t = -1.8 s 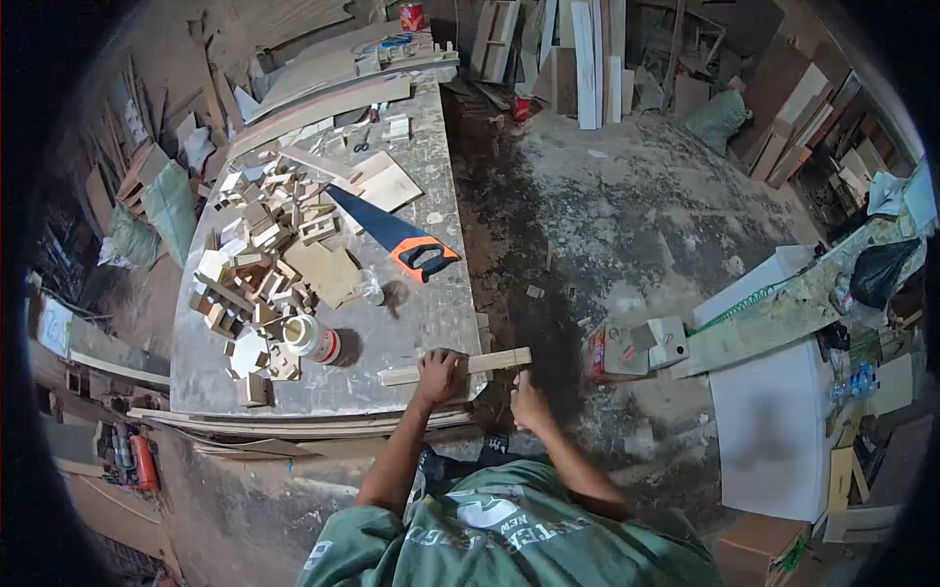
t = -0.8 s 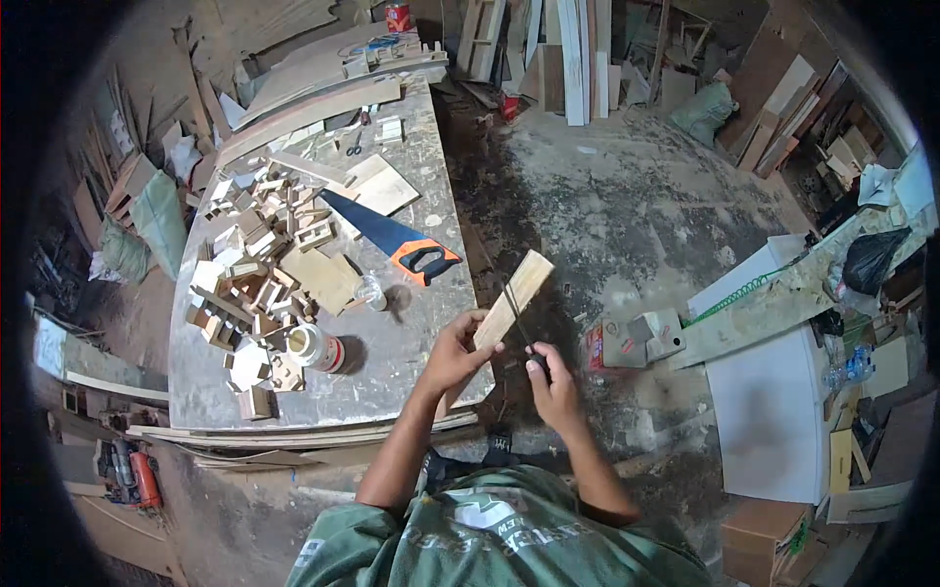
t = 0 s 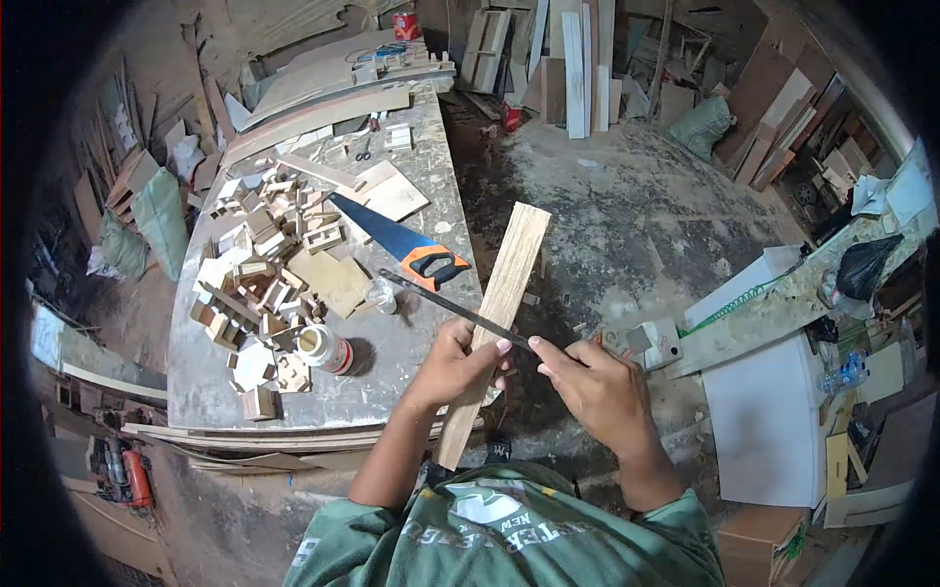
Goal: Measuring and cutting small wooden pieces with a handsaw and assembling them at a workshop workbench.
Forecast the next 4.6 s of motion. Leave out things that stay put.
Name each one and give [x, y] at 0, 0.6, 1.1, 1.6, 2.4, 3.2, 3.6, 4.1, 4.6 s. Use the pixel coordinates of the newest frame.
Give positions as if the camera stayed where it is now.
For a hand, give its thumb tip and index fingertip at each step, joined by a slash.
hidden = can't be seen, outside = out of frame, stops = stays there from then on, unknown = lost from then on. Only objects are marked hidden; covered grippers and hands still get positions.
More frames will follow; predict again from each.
long flat wooden strip: [491, 335] [487, 331] [485, 334] [493, 336] [517, 350] [481, 382] [474, 370] [464, 382] [488, 371]
thin black hacksaw blade: [467, 314] [457, 310] [458, 313] [467, 315] [494, 314] [575, 335] [562, 335] [551, 336] [582, 338]
left hand: [507, 344]/[509, 342] [475, 327]/[496, 337] [478, 332]/[495, 340] [484, 334]/[498, 347] [517, 347]/[526, 363] [500, 383]/[492, 377] [484, 383]/[485, 359] [470, 397]/[471, 370] [428, 377]/[432, 362]
right hand: [551, 376]/[539, 342] [548, 376]/[533, 341] [546, 380]/[534, 345] [553, 385]/[542, 347] [554, 376]/[548, 346] [547, 365]/[547, 366] [539, 355]/[539, 354] [530, 365]/[528, 363] [561, 364]/[560, 372]

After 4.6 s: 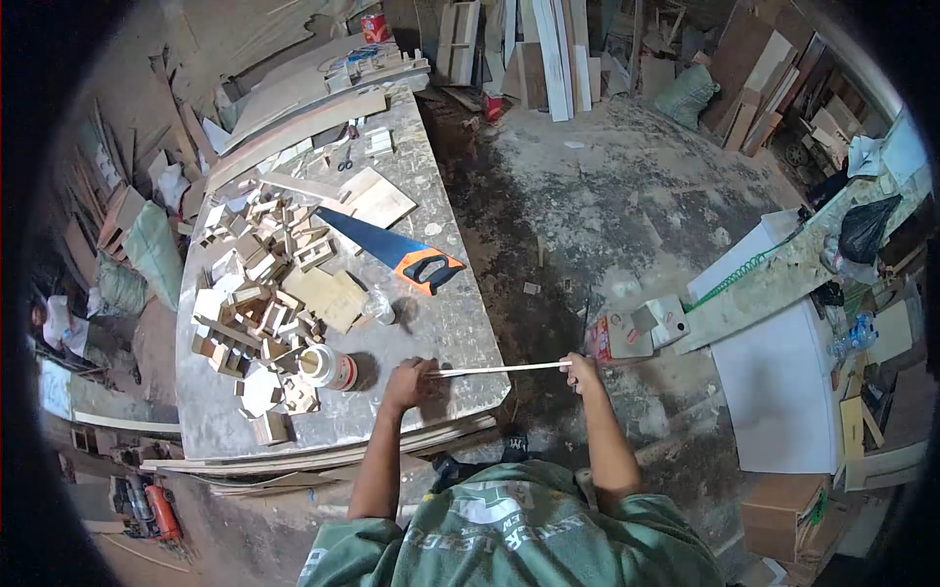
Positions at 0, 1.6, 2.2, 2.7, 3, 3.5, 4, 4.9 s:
long flat wooden strip: [492, 370] [475, 377] [472, 379] [479, 375] [479, 376] [478, 375] [478, 375] [456, 383]
thin black hacksaw blade: [585, 326] [544, 321] [548, 329] [511, 373] [512, 371] [509, 372] [509, 371] [484, 371]
left hand: [432, 384]/[435, 369] [475, 391]/[471, 367] [486, 390]/[477, 366] [496, 384]/[491, 365] [497, 385]/[492, 363] [498, 381]/[489, 362] [498, 380]/[487, 362] [463, 385]/[463, 367]
right hand: [566, 354]/[566, 363] [536, 356]/[539, 358] [546, 358]/[554, 354] [513, 397]/[522, 382] [510, 395]/[521, 387] [508, 399]/[520, 383] [510, 398]/[516, 391] [492, 403]/[498, 392]

